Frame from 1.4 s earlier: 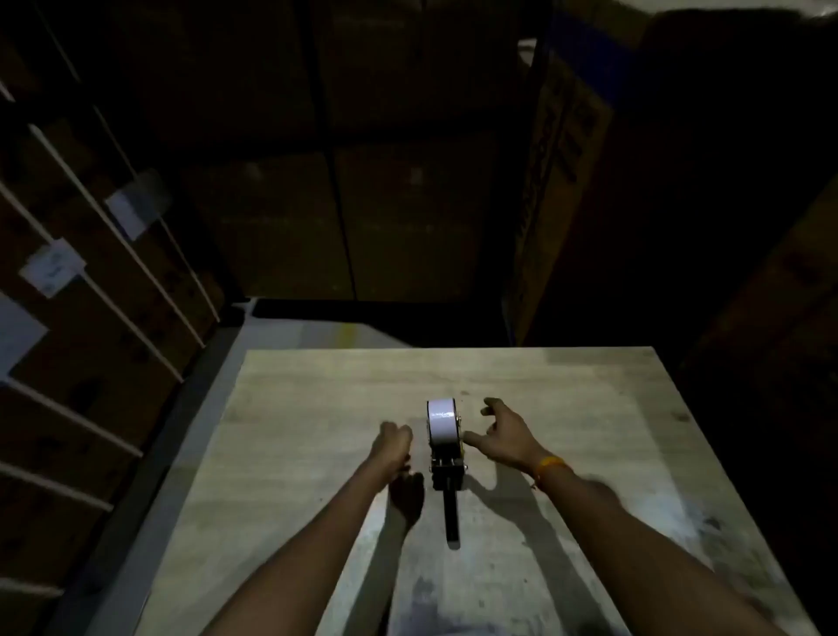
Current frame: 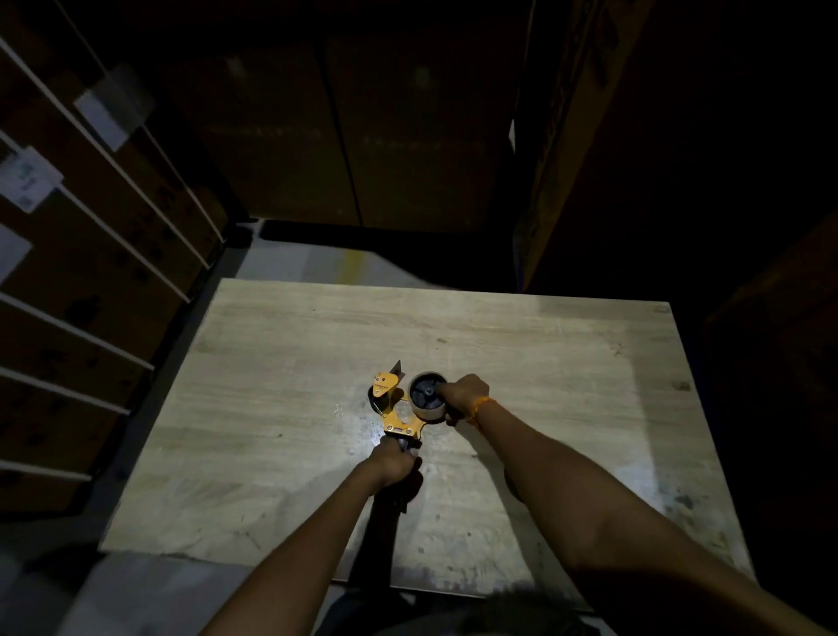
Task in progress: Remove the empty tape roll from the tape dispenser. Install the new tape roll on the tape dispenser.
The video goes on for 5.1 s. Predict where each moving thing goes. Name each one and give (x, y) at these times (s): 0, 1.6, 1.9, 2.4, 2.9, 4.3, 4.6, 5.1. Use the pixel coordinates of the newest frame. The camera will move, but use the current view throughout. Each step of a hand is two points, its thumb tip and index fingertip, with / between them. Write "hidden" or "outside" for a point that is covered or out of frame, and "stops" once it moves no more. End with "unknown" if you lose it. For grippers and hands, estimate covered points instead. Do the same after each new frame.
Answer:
empty cardboard tape roll: (428, 396) (451, 346) (520, 401) (528, 402) stops
full roll of clear tape: hidden (543, 474) (543, 474) (550, 469) (517, 452) (422, 391) (420, 393) (425, 381)
left hand: (415, 452)/(414, 447) (412, 449)/(409, 449) (419, 449)/(403, 446) (419, 463)/(393, 453) (422, 488)/(397, 463) (413, 492)/(389, 477) stops
right hand: (435, 389)/(446, 409) (439, 367)/(453, 332) (508, 427)/(526, 397) (521, 490)/(573, 438) (497, 472)/(531, 425) (417, 409)/(427, 378) (435, 410)/(413, 368) (390, 430)/(391, 400)

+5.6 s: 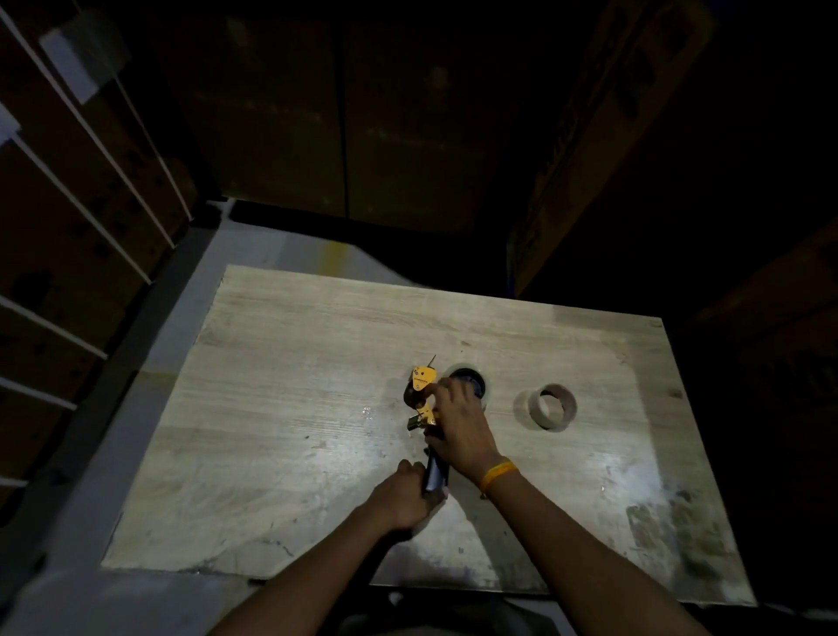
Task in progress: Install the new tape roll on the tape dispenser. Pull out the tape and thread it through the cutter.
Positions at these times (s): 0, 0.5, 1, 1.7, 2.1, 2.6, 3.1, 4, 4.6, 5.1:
yellow and black tape dispenser: (427, 417) (437, 416) (448, 419) (452, 421) (444, 418) (444, 420) (444, 420) (441, 422) (439, 422) (437, 415)
full roll of clear tape: (465, 384) (461, 389) (465, 389) (460, 385) (459, 384) (455, 383) (453, 384) (455, 385) (454, 386) (447, 377)
left hand: (448, 488)/(429, 484) (415, 406)/(413, 408) (446, 402)/(433, 405) (446, 411)/(431, 427) (428, 409)/(417, 414) (432, 405)/(422, 395) (426, 410)/(420, 395) (412, 419)/(403, 419) (406, 423)/(394, 424) (390, 415)/(381, 419)
right hand: (433, 437)/(433, 400) (413, 475)/(444, 465) (417, 477)/(445, 461) (429, 481)/(461, 463) (467, 431)/(484, 412) (476, 403)/(460, 388) (473, 403)/(457, 390) (470, 406)/(452, 381) (434, 481)/(455, 476) (454, 467)/(467, 460)

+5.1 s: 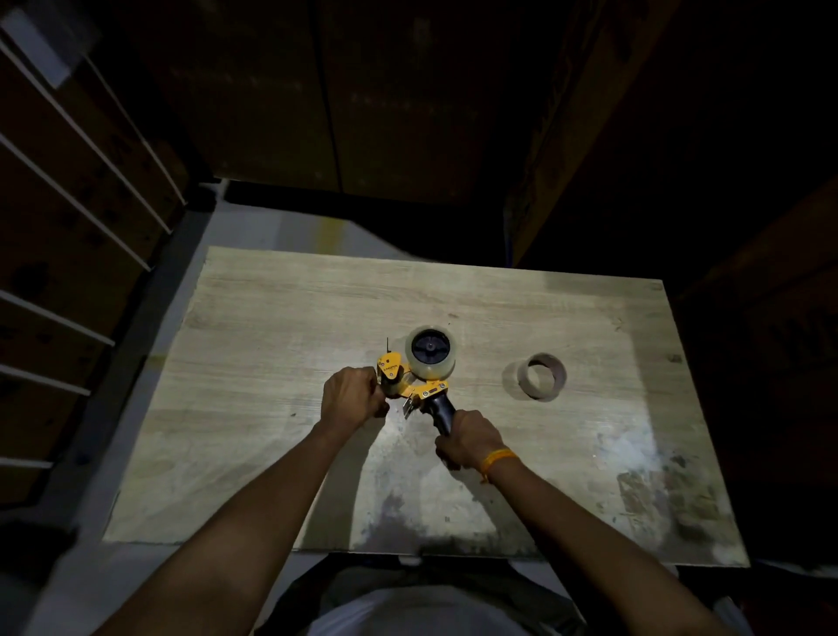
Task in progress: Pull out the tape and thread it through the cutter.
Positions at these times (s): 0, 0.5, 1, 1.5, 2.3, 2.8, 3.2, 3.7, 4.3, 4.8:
yellow and black tape dispenser: (422, 389) (429, 388) (425, 385) (432, 379) (440, 372) (434, 369) (439, 365) (440, 357) (449, 353) (458, 338)
left hand: (374, 392)/(365, 396) (369, 374)/(363, 365) (393, 337)/(383, 327) (383, 324)/(381, 319) (414, 303)/(401, 324) (404, 300)/(403, 301) (415, 289)/(416, 288) (410, 286)/(413, 289) (427, 279)/(429, 278) (466, 251)/(461, 248)
right hand: (439, 440)/(453, 433) (449, 430)/(463, 419) (453, 431)/(455, 441) (461, 440)/(452, 447) (459, 446)/(456, 436) (447, 447)/(441, 434) (437, 376)/(422, 409) (444, 355)/(440, 405) (436, 355)/(446, 406) (440, 347)/(450, 391)

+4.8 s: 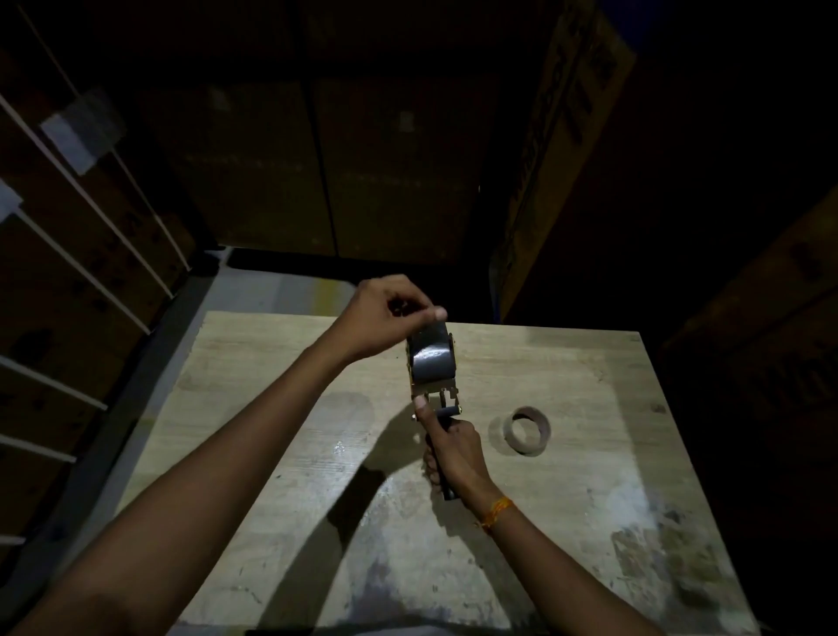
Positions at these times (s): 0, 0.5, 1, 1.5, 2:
yellow and black tape dispenser: (435, 392) (440, 394) (441, 392) (439, 391) (425, 414)
full roll of clear tape: hidden hidden hidden (454, 362) (442, 390)
left hand: (437, 312)/(433, 309) (433, 339)/(425, 340) (423, 325)/(426, 312) (379, 358)/(382, 365) (388, 465)/(392, 461)
right hand: (417, 402)/(428, 445) (424, 409)/(432, 447) (422, 405)/(432, 445) (427, 431)/(439, 439) (417, 441)/(437, 448)

